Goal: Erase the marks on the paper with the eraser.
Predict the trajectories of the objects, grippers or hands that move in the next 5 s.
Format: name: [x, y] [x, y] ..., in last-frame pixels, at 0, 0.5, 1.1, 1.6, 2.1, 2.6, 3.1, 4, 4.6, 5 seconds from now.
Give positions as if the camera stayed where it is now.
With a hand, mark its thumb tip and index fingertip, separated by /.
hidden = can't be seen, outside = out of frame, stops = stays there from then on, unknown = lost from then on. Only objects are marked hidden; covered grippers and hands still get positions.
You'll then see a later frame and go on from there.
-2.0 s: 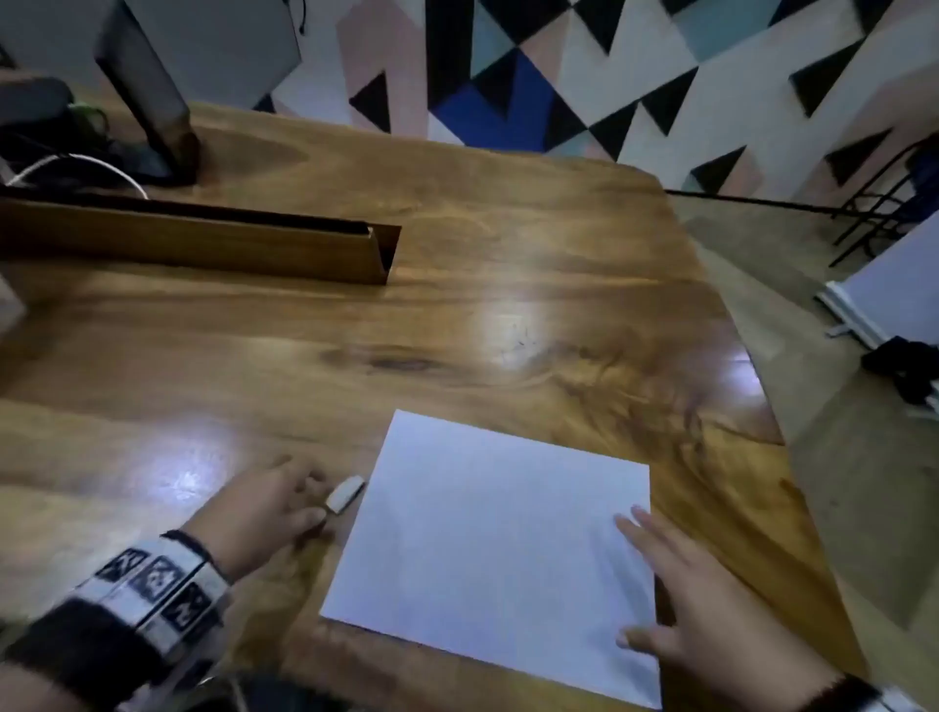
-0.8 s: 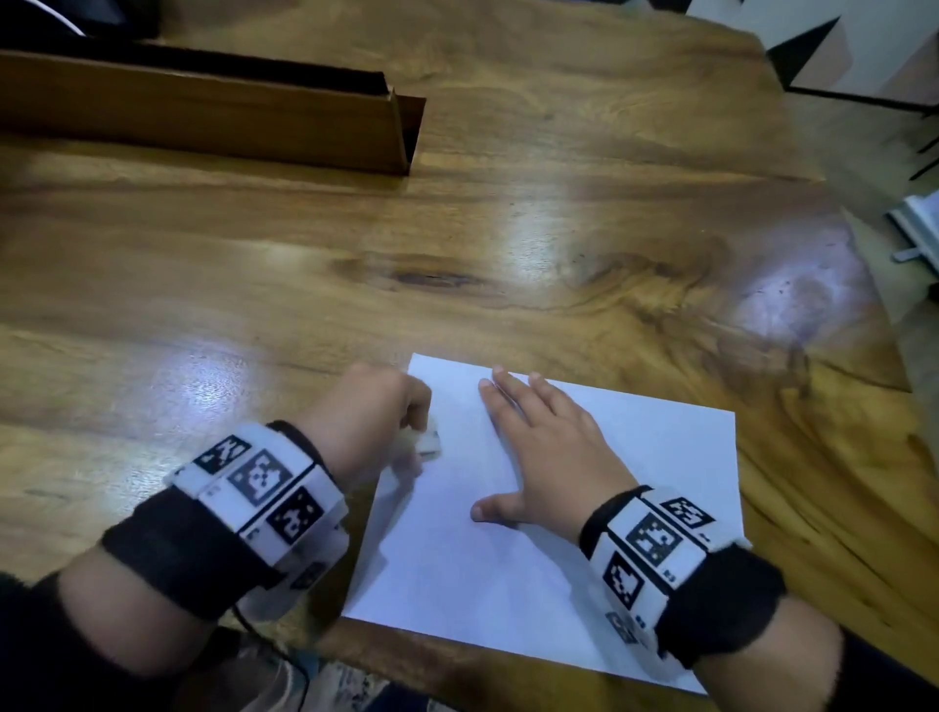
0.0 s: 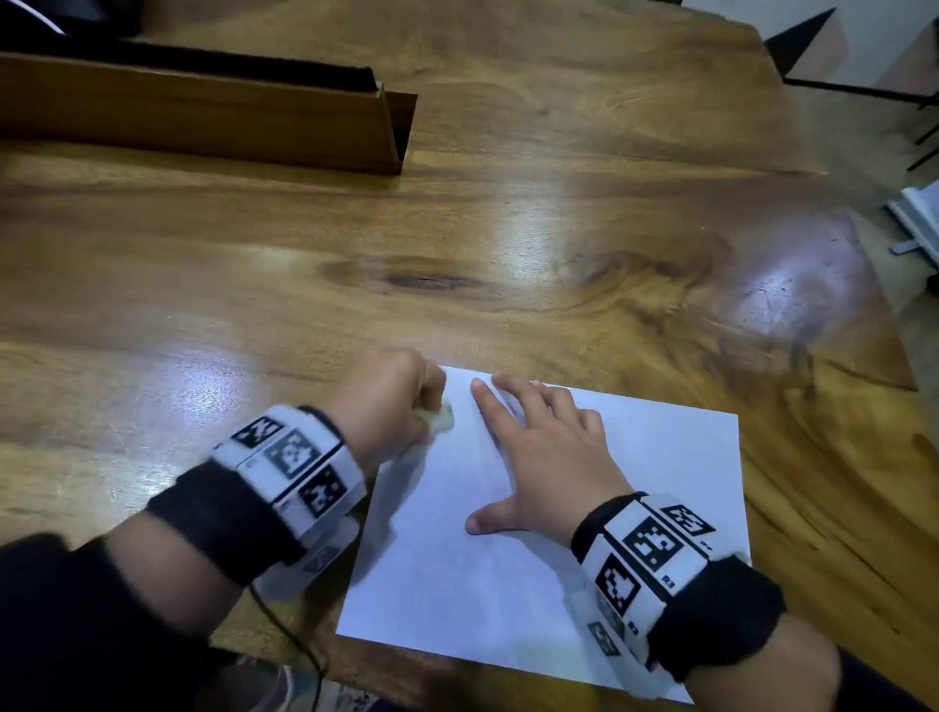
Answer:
small white eraser: [439, 418] [439, 407] [427, 467] [426, 451] [431, 421] [442, 460] [438, 511] [452, 456] [461, 449] [431, 435]
left hand: [429, 431]/[435, 418] [441, 412]/[435, 403] [424, 476]/[420, 474] [438, 454]/[422, 449] [436, 417]/[428, 412] [443, 461]/[430, 466] [445, 507]/[436, 499] [451, 453]/[448, 450] [454, 445]/[450, 454] [428, 442]/[433, 425]
right hand: [460, 521]/[472, 370] [456, 533]/[461, 377] [456, 531]/[464, 379] [455, 531]/[462, 379] [455, 530]/[462, 378] [453, 530]/[463, 378] [455, 530]/[464, 379] [456, 528]/[463, 377] [453, 528]/[478, 368] [482, 528]/[508, 367]

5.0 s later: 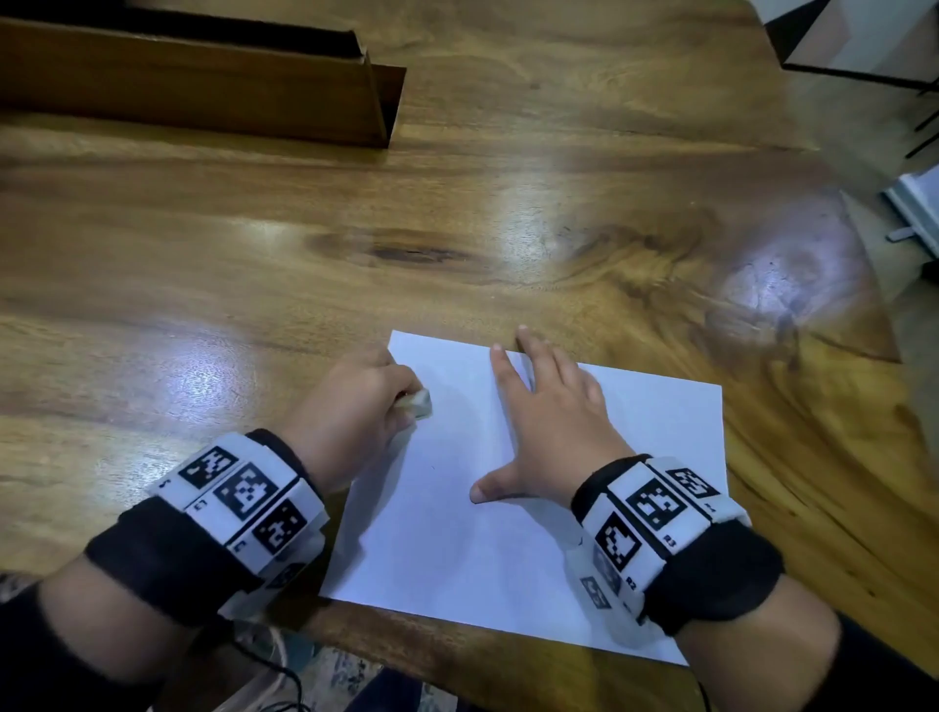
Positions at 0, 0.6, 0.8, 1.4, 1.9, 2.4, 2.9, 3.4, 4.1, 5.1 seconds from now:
small white eraser: [415, 404] [443, 384] [462, 368] [465, 363] [461, 444] [459, 436] [478, 376] [482, 389] [469, 412] [463, 465]
left hand: [413, 410]/[418, 395] [453, 374]/[446, 366] [467, 367]/[462, 369] [468, 356]/[465, 358] [468, 435]/[465, 430] [470, 433]/[459, 425] [480, 377]/[476, 374] [478, 394]/[484, 387] [467, 408]/[472, 407] [469, 466]/[462, 459]
right hand: [466, 495]/[493, 337] [479, 518]/[485, 358] [480, 519]/[485, 358] [481, 517]/[487, 359] [481, 517]/[487, 359] [486, 511]/[486, 358] [500, 493]/[510, 354] [498, 494]/[509, 354] [500, 495]/[508, 354] [495, 509]/[513, 355]

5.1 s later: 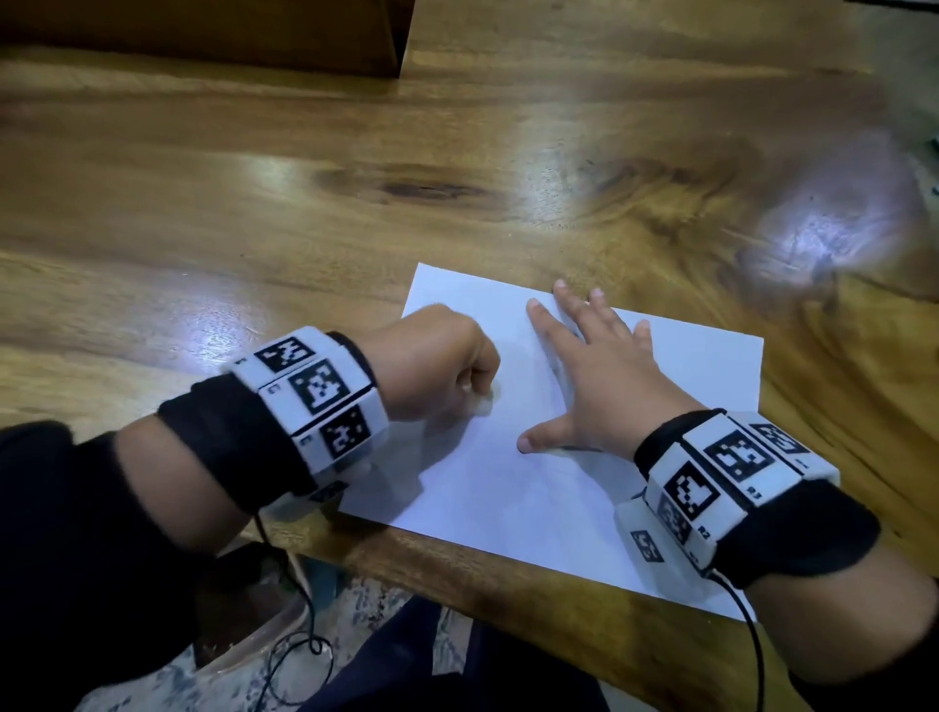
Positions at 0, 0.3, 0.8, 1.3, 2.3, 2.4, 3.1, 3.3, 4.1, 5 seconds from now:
small white eraser: [480, 402] [484, 338] [441, 362] [447, 368] [446, 476] [445, 465] [495, 384] [494, 385] [443, 462] [497, 462]
white sheet of paper: [565, 426] [565, 428] [566, 426] [565, 425] [568, 443] [566, 441] [599, 427] stops
left hand: [485, 403]/[479, 397] [490, 339]/[488, 332] [444, 362]/[447, 348] [450, 361]/[442, 361] [470, 477]/[438, 482] [460, 463]/[451, 455] [508, 381]/[505, 370] [504, 379]/[503, 364] [446, 463]/[439, 458] [513, 459]/[499, 453]
right hand: [511, 447]/[531, 294] [508, 453]/[530, 298] [502, 471]/[503, 313] [499, 470]/[503, 314] [502, 478]/[496, 321] [501, 479]/[498, 322] [520, 500]/[535, 351] [520, 499]/[537, 346] stops

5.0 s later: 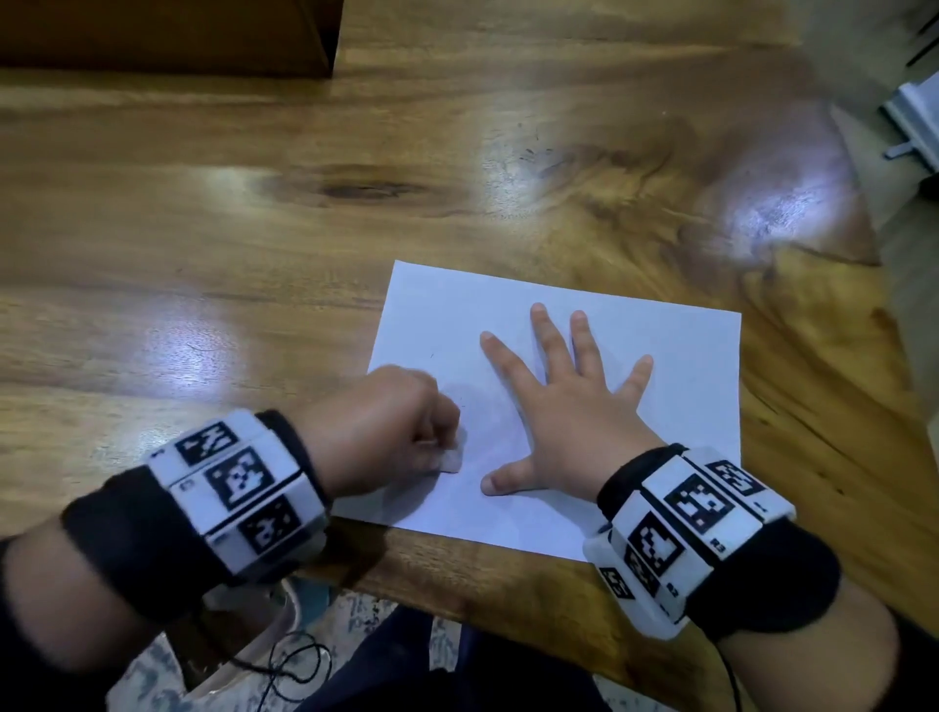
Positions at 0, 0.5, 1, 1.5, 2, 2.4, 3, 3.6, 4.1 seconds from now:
small white eraser: [449, 458] [465, 424] [475, 400] [475, 332] [477, 336] [468, 383] [489, 355] [492, 362] [489, 411]
left hand: [464, 454]/[452, 449] [471, 425]/[471, 415] [482, 394]/[480, 390] [478, 332]/[484, 316] [484, 337]/[486, 329] [471, 386]/[479, 375] [490, 350]/[488, 347] [500, 352]/[498, 350] [496, 404]/[481, 411]
right hand: [477, 492]/[485, 336] [478, 495]/[486, 335] [478, 495]/[486, 335] [475, 493]/[521, 323] [476, 492]/[520, 321] [476, 493]/[520, 323] [475, 495]/[519, 322] [496, 516]/[513, 325] [495, 514]/[513, 328]

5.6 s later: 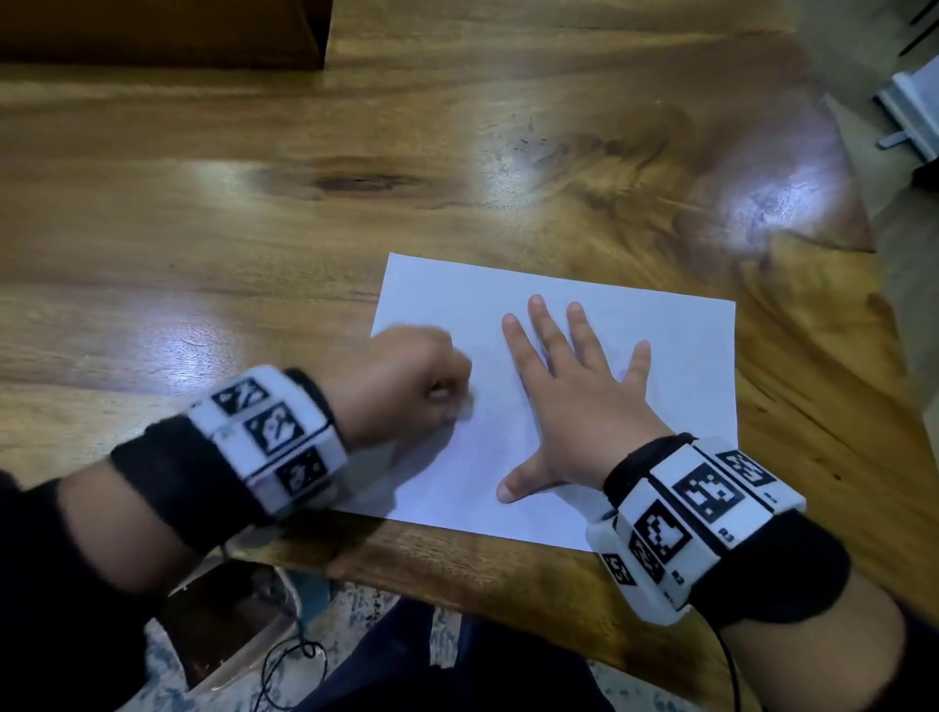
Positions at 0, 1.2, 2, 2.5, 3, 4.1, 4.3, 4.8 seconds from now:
small white eraser: [461, 407] [413, 370] [470, 317] [450, 372] [453, 392] [476, 310] [478, 384] [478, 408]
white sheet of paper: [544, 401] [508, 424] stops
left hand: [474, 411]/[458, 406] [403, 364]/[410, 365] [476, 311]/[469, 308] [460, 367]/[450, 368] [458, 380]/[454, 374] [485, 305]/[477, 302] [483, 384]/[468, 385] [476, 391]/[473, 390]
right hand: [494, 505]/[509, 318] [528, 500]/[554, 324] [476, 443]/[491, 294] [475, 442]/[490, 293] [476, 443]/[491, 293] [484, 449]/[501, 291] stops

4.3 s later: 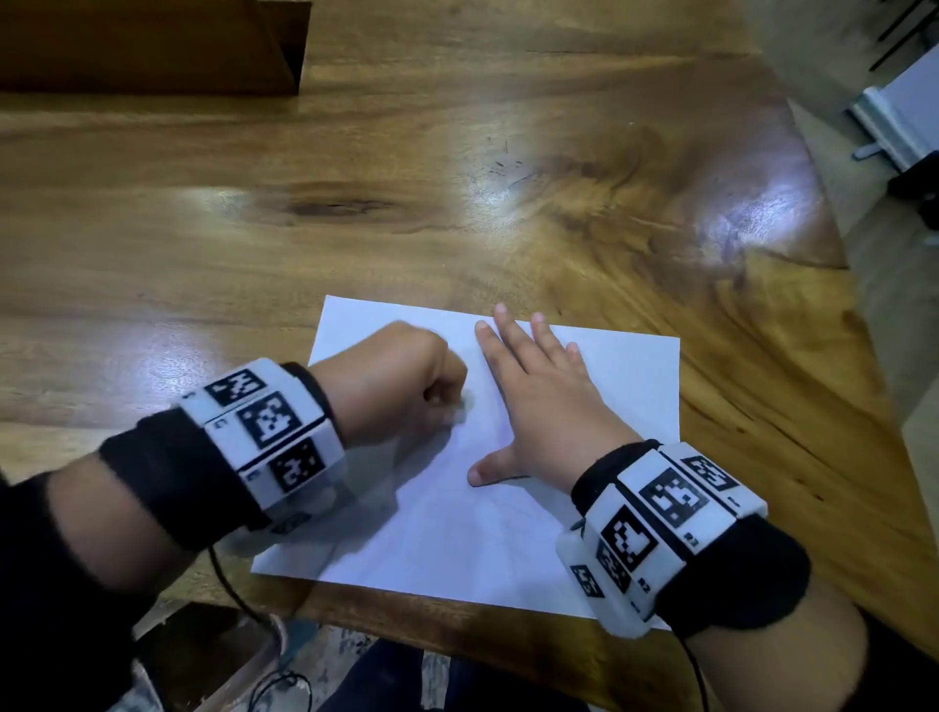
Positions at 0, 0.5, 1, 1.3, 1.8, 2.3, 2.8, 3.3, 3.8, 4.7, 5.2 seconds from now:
small white eraser: [453, 413] [454, 436] [461, 385] [446, 450] [456, 370] [470, 374] [462, 420] [442, 494] [435, 503] [425, 453] [431, 503]
left hand: [459, 412]/[443, 414] [453, 419]/[449, 418] [463, 380]/[460, 381] [451, 454]/[432, 459] [453, 373]/[456, 359] [472, 367]/[472, 368] [472, 416]/[457, 423] [455, 497]/[435, 503] [447, 505]/[436, 508] [434, 461]/[412, 466] [449, 506]/[427, 519]
right hand: [461, 477]/[477, 315] [462, 478]/[476, 314] [462, 479]/[476, 316] [463, 478]/[478, 316] [461, 477]/[476, 315] [469, 502]/[479, 319] [466, 504]/[478, 319] [468, 505]/[481, 320] [466, 503]/[480, 320] [475, 544]/[485, 354] [476, 543]/[486, 353]

